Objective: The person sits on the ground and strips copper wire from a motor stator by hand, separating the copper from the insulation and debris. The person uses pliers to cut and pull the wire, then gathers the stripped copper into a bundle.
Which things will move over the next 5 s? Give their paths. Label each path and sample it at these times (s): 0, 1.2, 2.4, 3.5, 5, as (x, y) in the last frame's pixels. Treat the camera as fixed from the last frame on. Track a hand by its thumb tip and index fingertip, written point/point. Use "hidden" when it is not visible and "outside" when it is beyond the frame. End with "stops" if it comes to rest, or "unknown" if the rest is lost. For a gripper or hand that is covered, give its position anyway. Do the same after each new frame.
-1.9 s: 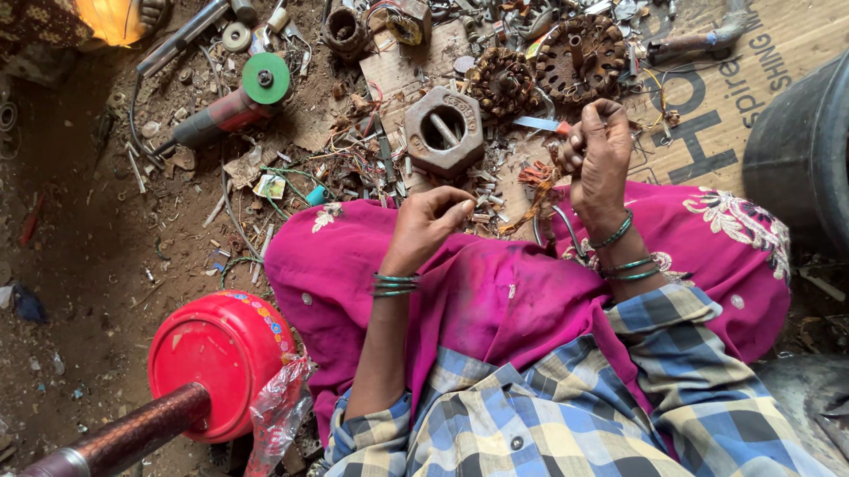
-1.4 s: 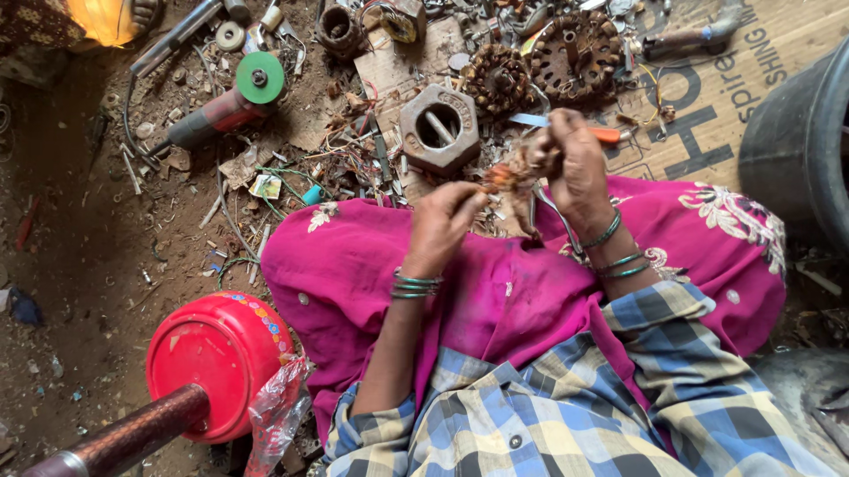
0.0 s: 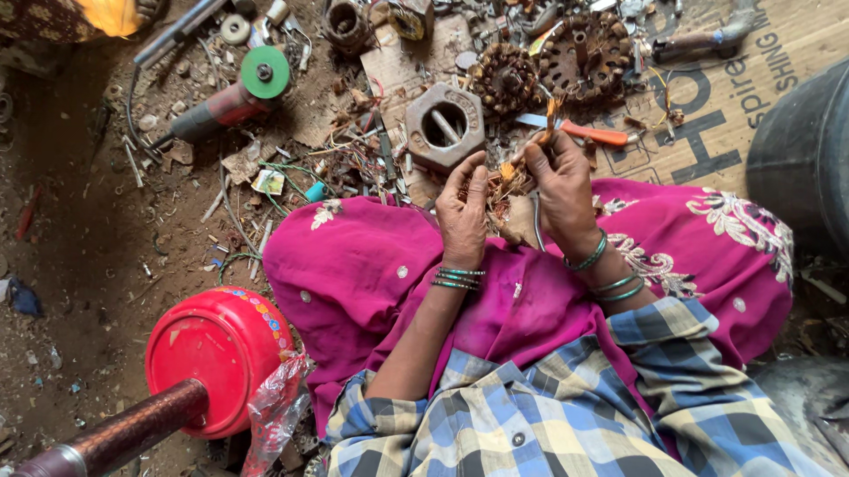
tangled copper wire bundle: (511, 172) (511, 178) (517, 179) (479, 171) (478, 185)
left hand: (481, 170)/(481, 155) (504, 202)/(501, 206) (478, 189)/(473, 189) (472, 181)/(473, 175) (450, 173)/(450, 175)
right hand: (527, 145)/(523, 143) (506, 156)/(517, 149) (521, 141)/(532, 139) (510, 167)/(513, 139) (492, 178)/(483, 165)

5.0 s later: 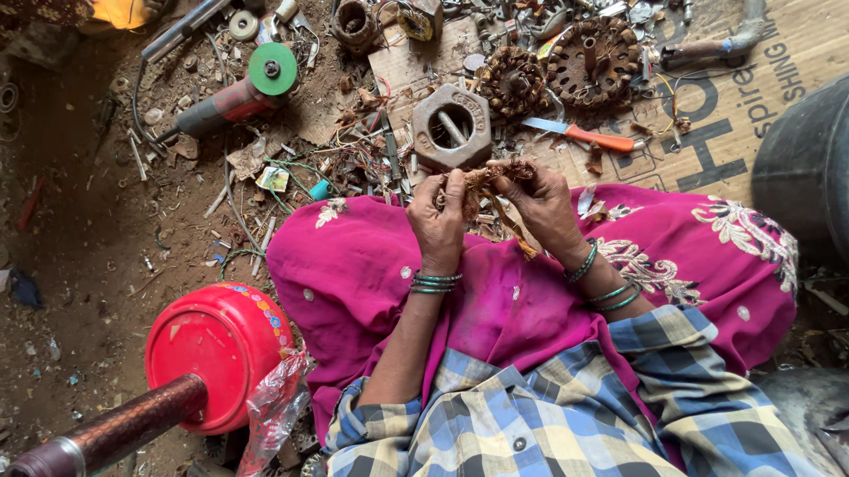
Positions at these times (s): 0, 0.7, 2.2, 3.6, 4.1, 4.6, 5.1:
tangled copper wire bundle: (486, 186) (483, 203) (484, 198) (489, 180) (483, 207) (487, 208) (493, 205)
left hand: (458, 173)/(457, 175) (450, 176)/(462, 179) (461, 173)/(459, 178) (457, 212)/(452, 161) (485, 227)/(483, 190) (482, 221)/(473, 204) (497, 229)/(484, 191)
right hand: (499, 179)/(491, 166) (503, 181)/(488, 179) (526, 167)/(499, 175) (520, 173)/(518, 160) (503, 202)/(505, 178) (503, 204)/(493, 214) (511, 195)/(501, 195)

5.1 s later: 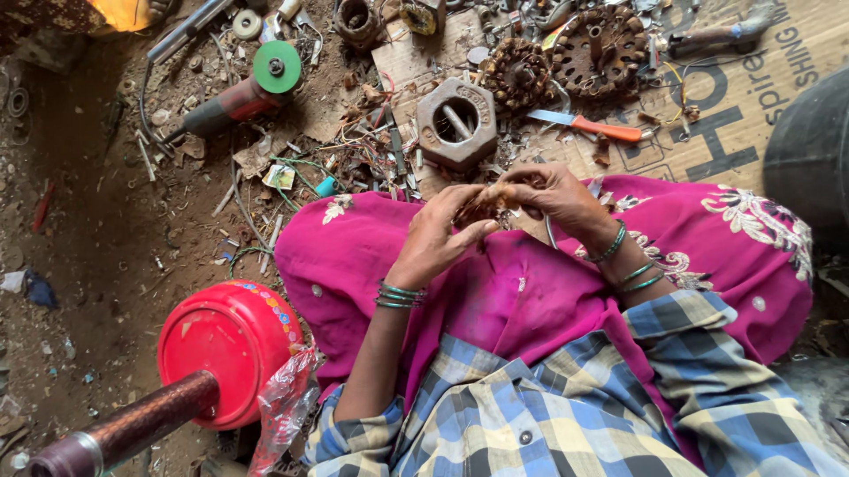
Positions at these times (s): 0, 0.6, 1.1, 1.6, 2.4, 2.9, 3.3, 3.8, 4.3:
tangled copper wire bundle: (491, 200) (499, 204) (496, 205) (461, 172) (468, 168) (488, 159) (481, 156) (478, 160) (480, 165)
orange-handled knife: (585, 125) (585, 125) (585, 125) (585, 125) (558, 128) (492, 165) (473, 163) (340, 206) (349, 201)
left hand: (495, 223)/(481, 186) (496, 225)/(503, 185) (496, 217)/(502, 209) (445, 155)/(458, 139) (468, 165)/(471, 147) (473, 159)/(475, 140) (476, 164)/(472, 140) (482, 169)/(481, 147) (489, 174)/(476, 147)
right hand: (508, 190)/(498, 190) (513, 196)/(503, 189) (502, 190)/(492, 191) (629, 131)/(632, 121) (619, 138)/(628, 131) (622, 135)/(583, 154) (577, 166)/(593, 151) (485, 211)/(480, 172) (489, 218)/(484, 177)

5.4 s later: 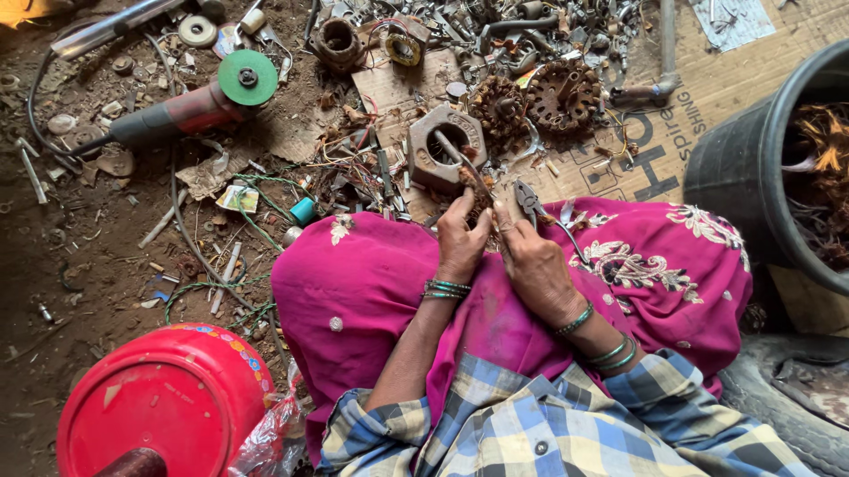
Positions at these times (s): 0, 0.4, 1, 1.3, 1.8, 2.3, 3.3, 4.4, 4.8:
tangled copper wire bundle: (478, 189) (477, 189) (471, 195) (467, 191) (463, 185) (458, 193) (474, 203) (452, 186) (454, 181)
orange-handled knife: (486, 189) (482, 182) (477, 185) (478, 194) (466, 173) (475, 205) (482, 190) (493, 225) (505, 231)
left hand: (487, 211)/(476, 187) (487, 211)/(478, 190) (481, 214)/(471, 194) (476, 208)/(464, 186) (478, 209)/(464, 187) (471, 206)/(457, 185) (478, 206)/(479, 186) (458, 197)/(452, 179) (453, 193)/(445, 173)
right hand: (506, 242)/(502, 201) (497, 229)/(497, 191) (492, 230)/(490, 192) (494, 235)/(490, 196) (486, 218)/(480, 185) (491, 230)/(486, 194) (497, 231)/(494, 195) (509, 262)/(503, 224) (517, 254)/(513, 223)

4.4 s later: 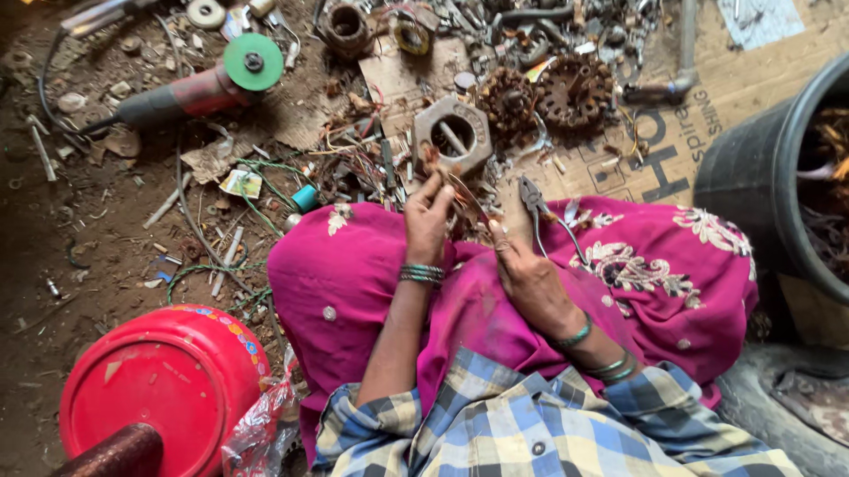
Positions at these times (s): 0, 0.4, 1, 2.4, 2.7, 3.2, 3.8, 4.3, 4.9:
tangled copper wire bundle: (448, 179) (449, 174) (446, 166) (466, 176) (466, 181) (459, 187) (469, 171) (480, 207) (472, 203)
orange-handled knife: (486, 220) (496, 226) (501, 228) (502, 243) (502, 234) (493, 229) (504, 229) (510, 216) (709, 142)
left hand: (453, 190)/(449, 171) (448, 186)/(441, 165) (449, 186)/(440, 164) (470, 195)/(461, 173) (466, 193)/(460, 172) (452, 186)/(454, 170) (473, 186)/(472, 175) (486, 199)/(484, 188) (487, 219)/(488, 210)
right hand: (502, 257)/(496, 219) (507, 250)/(503, 218) (514, 243)/(515, 236) (507, 244)/(508, 257) (504, 235)/(506, 246) (497, 216)/(496, 239) (512, 219)/(511, 239) (514, 197)/(520, 218) (717, 137)/(698, 165)

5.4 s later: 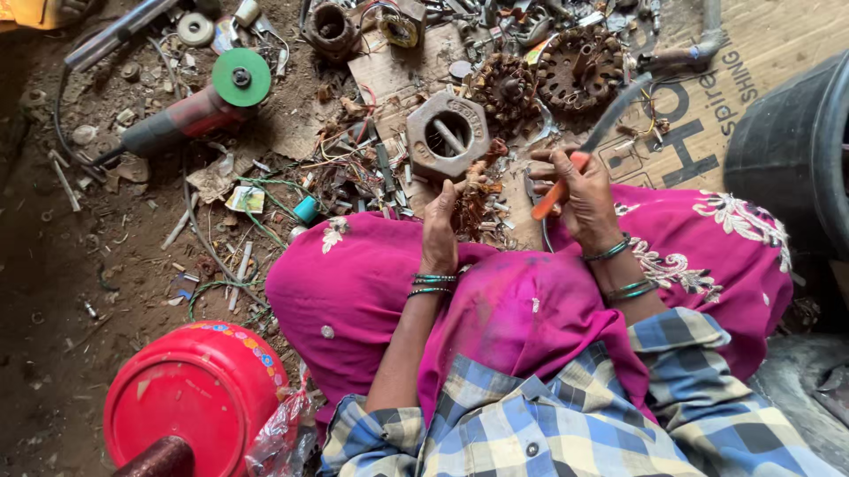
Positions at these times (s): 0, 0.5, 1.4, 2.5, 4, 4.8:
tangled copper wire bundle: (474, 189) (477, 192) (502, 182) (483, 168) (519, 131) (522, 133)
orange-handled knife: (584, 152) (552, 158) (540, 162) (522, 134) (560, 110) (566, 94)
left hand: (444, 184)/(470, 175) (452, 187)/(465, 185) (502, 188)/(492, 181) (463, 150)/(468, 157) (500, 143)/(504, 143) (503, 150)/(499, 144)
right hand: (564, 147)/(553, 150) (552, 161)/(536, 171) (523, 158)/(517, 163) (506, 152)/(495, 145) (555, 109)/(536, 113) (526, 120)/(541, 119)

